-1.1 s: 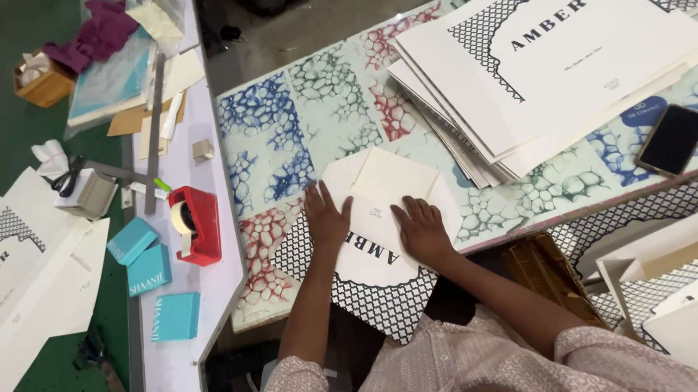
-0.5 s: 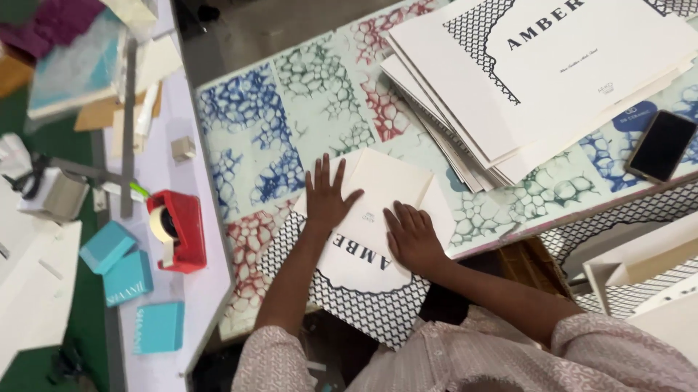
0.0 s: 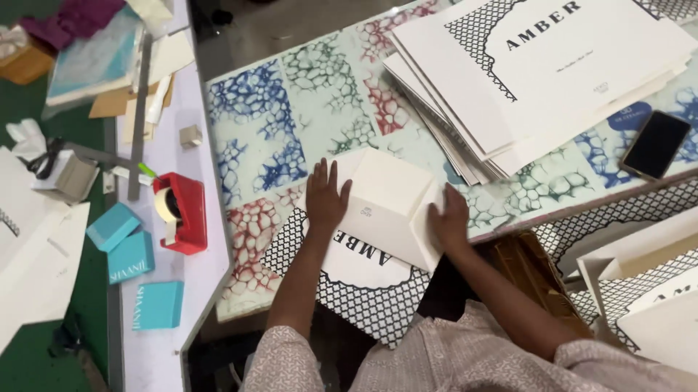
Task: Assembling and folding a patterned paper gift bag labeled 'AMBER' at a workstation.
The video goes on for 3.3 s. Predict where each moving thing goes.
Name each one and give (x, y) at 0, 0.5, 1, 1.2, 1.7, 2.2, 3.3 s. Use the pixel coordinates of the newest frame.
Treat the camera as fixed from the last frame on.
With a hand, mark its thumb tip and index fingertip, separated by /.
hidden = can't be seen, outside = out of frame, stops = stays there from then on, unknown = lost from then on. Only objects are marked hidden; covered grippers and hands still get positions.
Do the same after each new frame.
white AMBER paper bag with black lattice pattern: (358, 245) (353, 258) (350, 258) (350, 258) (353, 274) (350, 263) (350, 258)
left hand: (346, 180)/(330, 160) (339, 183)/(333, 171) (350, 197)/(333, 179) (363, 206)/(331, 188) (371, 215)/(343, 197) (370, 211)/(344, 193) (356, 195)/(321, 170)
right hand: (430, 205)/(446, 185) (394, 226)/(388, 196) (382, 259)/(375, 218) (374, 236)/(360, 207) (306, 158)/(315, 172) (314, 154)/(319, 159) (383, 263)/(383, 230)

